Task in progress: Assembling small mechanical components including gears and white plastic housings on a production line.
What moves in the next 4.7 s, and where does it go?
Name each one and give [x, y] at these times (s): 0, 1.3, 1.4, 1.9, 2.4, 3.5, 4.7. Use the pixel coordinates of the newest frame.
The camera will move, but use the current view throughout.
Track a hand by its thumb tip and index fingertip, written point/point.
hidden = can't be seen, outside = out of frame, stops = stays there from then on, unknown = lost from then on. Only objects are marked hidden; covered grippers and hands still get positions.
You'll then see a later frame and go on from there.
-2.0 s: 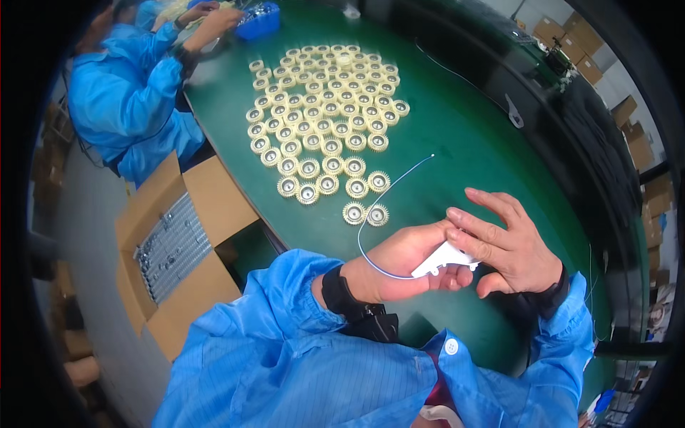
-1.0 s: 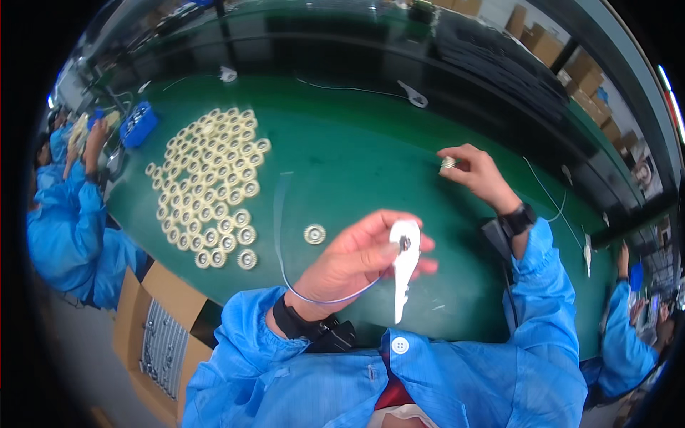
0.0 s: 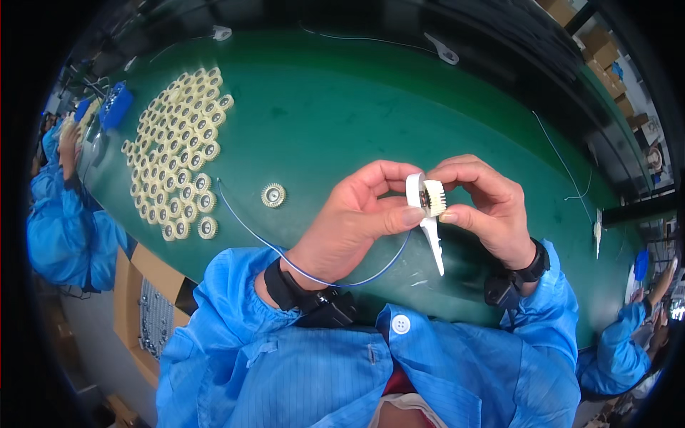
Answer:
white plastic housing with wire: [424, 212] [546, 104] stops
white plastic housing with wire: [443, 50] [482, 73] [489, 77] [363, 255] [215, 199] [383, 200] [384, 178]
cream plastic gear: [273, 195] [273, 195] [273, 195] [273, 195] [278, 194] [388, 179] [378, 176]
left hand: [414, 208]/[419, 171] [389, 189]/[404, 190] [391, 182]/[408, 187] [340, 185]/[395, 203] [162, 188]/[204, 145] [360, 163]/[393, 155] [358, 163]/[378, 137]
right hand: [442, 217]/[435, 177] [490, 82]/[493, 71] [493, 86]/[493, 74] [408, 260]/[361, 217] [295, 201]/[277, 174] [391, 197]/[388, 165] [373, 222]/[370, 138]

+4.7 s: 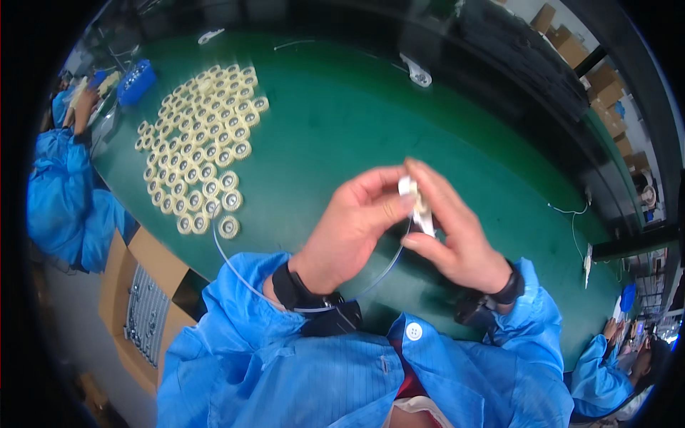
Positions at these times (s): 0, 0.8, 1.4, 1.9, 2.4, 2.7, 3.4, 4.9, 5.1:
white plastic housing with wire: [415, 203] [597, 198] stops
white plastic housing with wire: [417, 73] [440, 88] [470, 90] [346, 258] [376, 283] [364, 225] [400, 237] [398, 247] [396, 258]
cream plastic gear: [260, 104] [260, 104] [260, 104] [260, 104] [270, 106] [355, 82] [409, 220] [405, 236] [403, 249]
left hand: [403, 187]/[418, 166] outside [295, 169]/[347, 161] [351, 210]/[385, 209] [404, 288]/[419, 270] [367, 240]/[389, 189] [383, 214]/[401, 193] [394, 236]/[406, 212] [392, 244]/[405, 217]
right hand: [403, 241]/[414, 167] [432, 101]/[443, 89] [468, 94]/[465, 60] [387, 275]/[351, 222] [273, 117]/[266, 100] [356, 95]/[350, 76] [415, 238]/[414, 204] [412, 257]/[416, 222] [408, 267]/[411, 228]

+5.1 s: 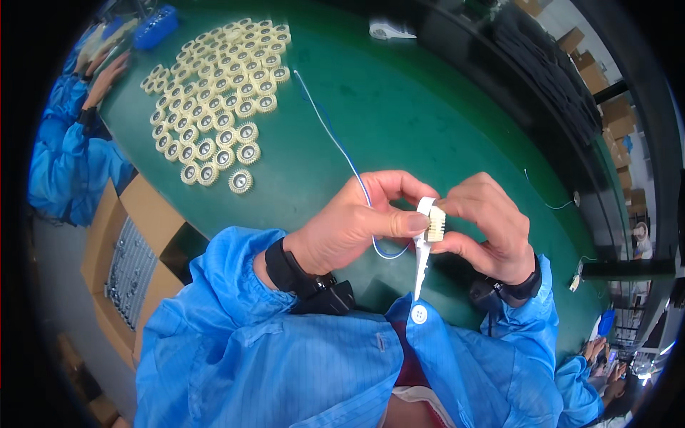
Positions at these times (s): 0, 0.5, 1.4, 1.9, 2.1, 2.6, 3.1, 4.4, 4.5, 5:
white plastic housing with wire: [423, 233] [430, 215] [445, 197] [539, 180] [571, 174] stops
white plastic housing with wire: [390, 31] [390, 31] [390, 31] [390, 31] [467, 57] [90, 297] [339, 363] [437, 173] [406, 168] [401, 191]
cream plastic gear: [436, 224] [448, 201] [450, 192] hidden hidden hidden hidden hidden hidden hidden
cream plastic gear: [267, 104] [267, 104] [267, 104] [267, 104] [267, 104] [267, 104] [279, 109] [438, 176] [434, 175] [431, 187]
left hand: [424, 218]/[434, 195] [418, 187]/[439, 179] [436, 191]/[447, 172] [424, 207]/[438, 212] [398, 169]/[407, 156] [432, 203]/[433, 172] [422, 339]/[446, 315] [406, 174]/[425, 151] [405, 174]/[423, 150] [411, 189]/[424, 161]
right hand: [433, 245]/[444, 205] [450, 220]/[454, 186] [426, 228]/[451, 153] [485, 93]/[495, 71] [451, 91]/[454, 83] [452, 176]/[456, 129] [286, 127]/[278, 103] [445, 195]/[441, 156] [443, 192]/[437, 154] [434, 209]/[441, 171]

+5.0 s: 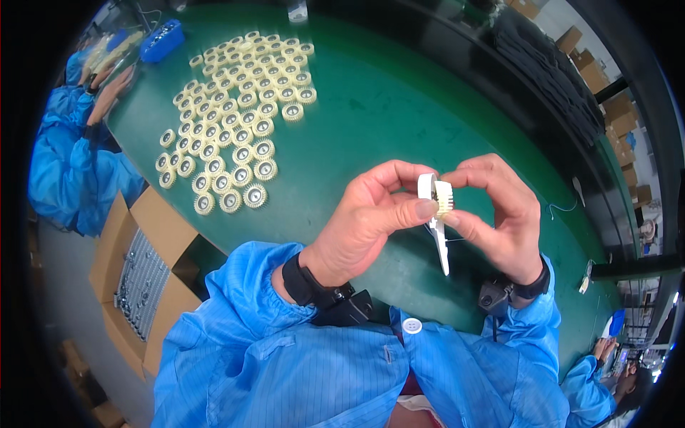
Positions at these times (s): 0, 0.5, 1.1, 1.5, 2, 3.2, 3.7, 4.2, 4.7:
white plastic housing with wire: [432, 211] [428, 212] [417, 207] [405, 191] [454, 137] [515, 88] stops
white plastic housing with wire: [298, 12] [298, 12] [298, 12] [298, 12] [298, 12] [443, 111] [273, 160] [156, 118] [326, 123]
cream plastic gear: [443, 198] [446, 206] [417, 194] [399, 184] [442, 130] hidden hidden hidden hidden
cream plastic gear: [306, 95] [306, 95] [306, 95] [306, 95] [306, 95] [306, 95] [306, 95] [309, 95] [431, 135]
left hand: [424, 201]/[435, 173] [436, 214]/[444, 182] [421, 184]/[435, 158] [392, 165]/[404, 144] [385, 153]/[385, 137] [430, 209]/[445, 158] [461, 251]/[476, 176] [380, 198]/[449, 167] [366, 146]/[423, 134]
right hand: [446, 219]/[452, 182] [446, 225]/[458, 193] [410, 211]/[431, 149] [403, 219]/[431, 153] [451, 163]/[476, 108] [442, 198]/[448, 171] [515, 134]/[498, 121] [319, 105]/[313, 84] [442, 158]/[427, 117]

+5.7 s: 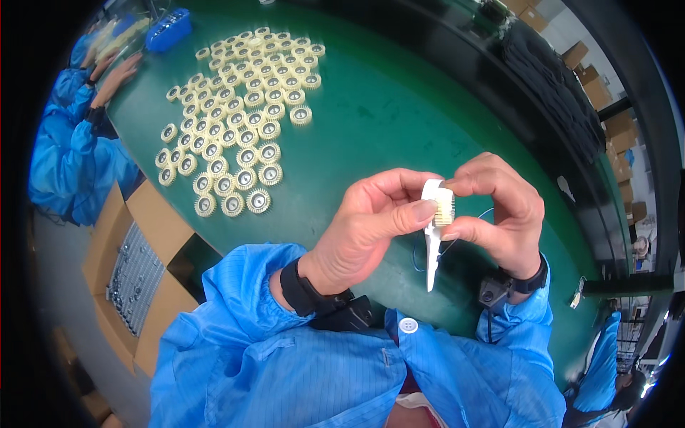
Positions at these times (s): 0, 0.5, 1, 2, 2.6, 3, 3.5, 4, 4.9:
white plastic housing with wire: [432, 223] [405, 187] [471, 105] [538, 124] stops
white plastic housing with wire: outside outside outside outside outside outside [343, 8] outside [592, 207]
cream plastic gear: [443, 207] [407, 176] [466, 102] hidden hidden hidden hidden hidden hidden
cream plastic gear: [301, 114] [301, 114] [301, 114] [411, 162] [423, 203] [374, 52] [353, 36] [440, 182] [457, 207]
left hand: [423, 206]/[441, 182] [410, 175]/[422, 159] [425, 202]/[429, 177] [417, 185]/[417, 176] [419, 190]/[424, 187] [406, 198]/[407, 166] [391, 195]/[398, 174] [406, 193]/[427, 139] [415, 176]/[442, 193]
right hand: [440, 231]/[452, 193] [430, 204]/[451, 139] [476, 113]/[476, 106] [404, 174]/[404, 157] [412, 220]/[424, 186] [369, 61]/[375, 47] [356, 44]/[362, 34] [441, 203]/[425, 163] [451, 229]/[456, 190]

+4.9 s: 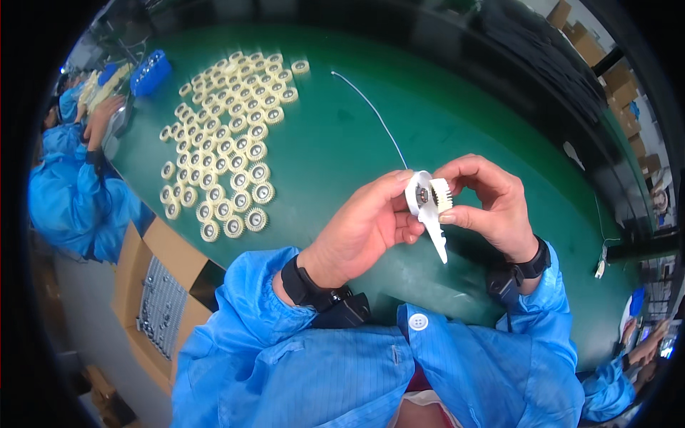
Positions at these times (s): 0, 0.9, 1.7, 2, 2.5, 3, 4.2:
white plastic housing with wire: [426, 209] [382, 216] [492, 106] [516, 116] [532, 194] stops
cream plastic gear: [441, 195] [417, 200] [485, 112] [515, 117] hidden hidden [567, 162]
left hand: [395, 170]/[428, 182] [428, 205]/[439, 199] [420, 202]/[420, 181] [427, 212]/[434, 202] [196, 195]/[159, 185] [200, 191]/[164, 176] [299, 307]/[320, 302]
right hand: [442, 218]/[441, 177] [427, 219]/[433, 197] [498, 122]/[490, 114] [520, 116]/[521, 95] [344, 288]/[308, 249] [317, 238]/[301, 205] [465, 198]/[463, 183]

